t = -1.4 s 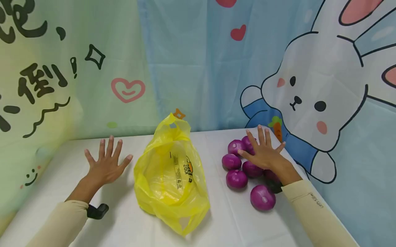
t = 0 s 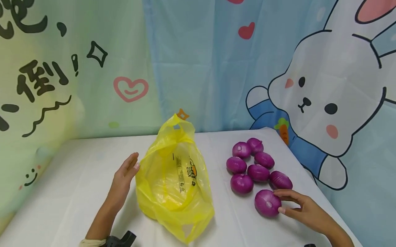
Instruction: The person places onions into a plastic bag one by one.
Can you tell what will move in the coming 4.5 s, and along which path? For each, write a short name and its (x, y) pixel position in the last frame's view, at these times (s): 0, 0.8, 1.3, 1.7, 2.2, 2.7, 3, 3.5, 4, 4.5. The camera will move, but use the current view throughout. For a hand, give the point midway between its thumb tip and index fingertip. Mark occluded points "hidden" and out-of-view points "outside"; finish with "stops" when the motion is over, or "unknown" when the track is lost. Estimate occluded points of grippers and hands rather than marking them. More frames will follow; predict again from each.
yellow plastic bag: (175, 181) (178, 180) (177, 181) (178, 182) (179, 183) (180, 184) (179, 184) (181, 186) (182, 188) (182, 191)
purple onion: (267, 203) (261, 201) (259, 186) (242, 175) (223, 162) (202, 153) (191, 156) (183, 164) (180, 170) (179, 175)
right hand: (277, 197) (265, 196) (263, 183) (249, 171) (230, 160) (211, 151) (200, 153) (190, 159) (186, 166) (185, 170)

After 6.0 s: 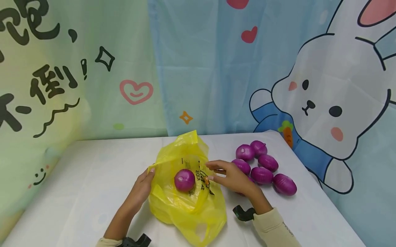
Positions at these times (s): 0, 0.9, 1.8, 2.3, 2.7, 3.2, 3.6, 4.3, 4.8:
purple onion: (244, 187) (244, 187) (241, 185) (239, 187) (240, 179) (227, 172) (212, 167) (187, 174) (178, 177)
right hand: (212, 169) (247, 175) (243, 184) (242, 185) (242, 177) (232, 170) (218, 165) (193, 170) (184, 173)

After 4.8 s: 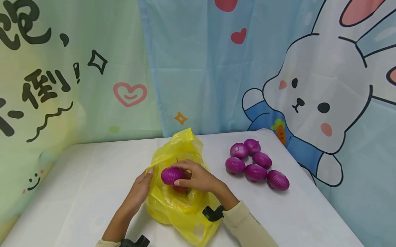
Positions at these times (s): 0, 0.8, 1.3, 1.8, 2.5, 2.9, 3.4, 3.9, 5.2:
purple onion: (173, 176) (161, 173) stops
purple onion: (235, 165) (235, 165) (235, 165) (235, 165) (235, 165) (232, 165) (230, 164) (229, 160) (184, 164)
right hand: (179, 173) (180, 169) (192, 165) (215, 152) (237, 150) (232, 156) (229, 161) (230, 156) (190, 160)

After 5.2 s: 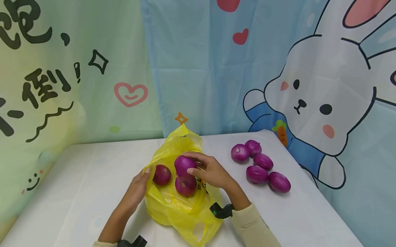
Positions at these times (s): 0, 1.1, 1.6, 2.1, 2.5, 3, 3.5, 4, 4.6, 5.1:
purple onion: (185, 165) (179, 200) stops
purple onion: (279, 183) (279, 183) (279, 183) (279, 183) (279, 183) (279, 183) (278, 181) (278, 172) (259, 159) (241, 156)
right hand: (191, 161) (187, 168) (193, 167) (225, 163) (265, 164) (288, 170) (279, 177) (279, 168) (262, 157) (245, 156)

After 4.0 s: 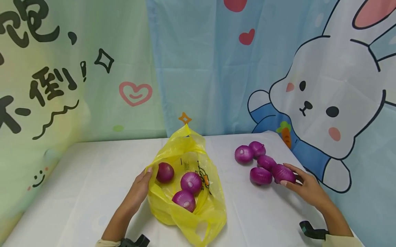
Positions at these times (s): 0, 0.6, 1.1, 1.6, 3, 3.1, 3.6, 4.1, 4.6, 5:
purple onion: (283, 175) (265, 162) (247, 159) (227, 154) (189, 167) (189, 169) (168, 194) stops
right hand: (284, 170) (267, 159) (249, 157) (231, 153) (194, 165) (193, 167) (194, 168) (200, 167) (211, 164) (218, 165)

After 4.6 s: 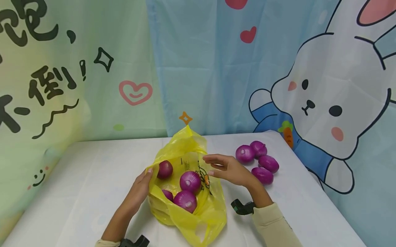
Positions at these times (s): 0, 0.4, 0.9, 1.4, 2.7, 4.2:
purple onion: (263, 176) (263, 176) (263, 176) hidden (261, 177) (249, 162)
right hand: (211, 164) (218, 165) (230, 166) (246, 167) (263, 172) (254, 157)

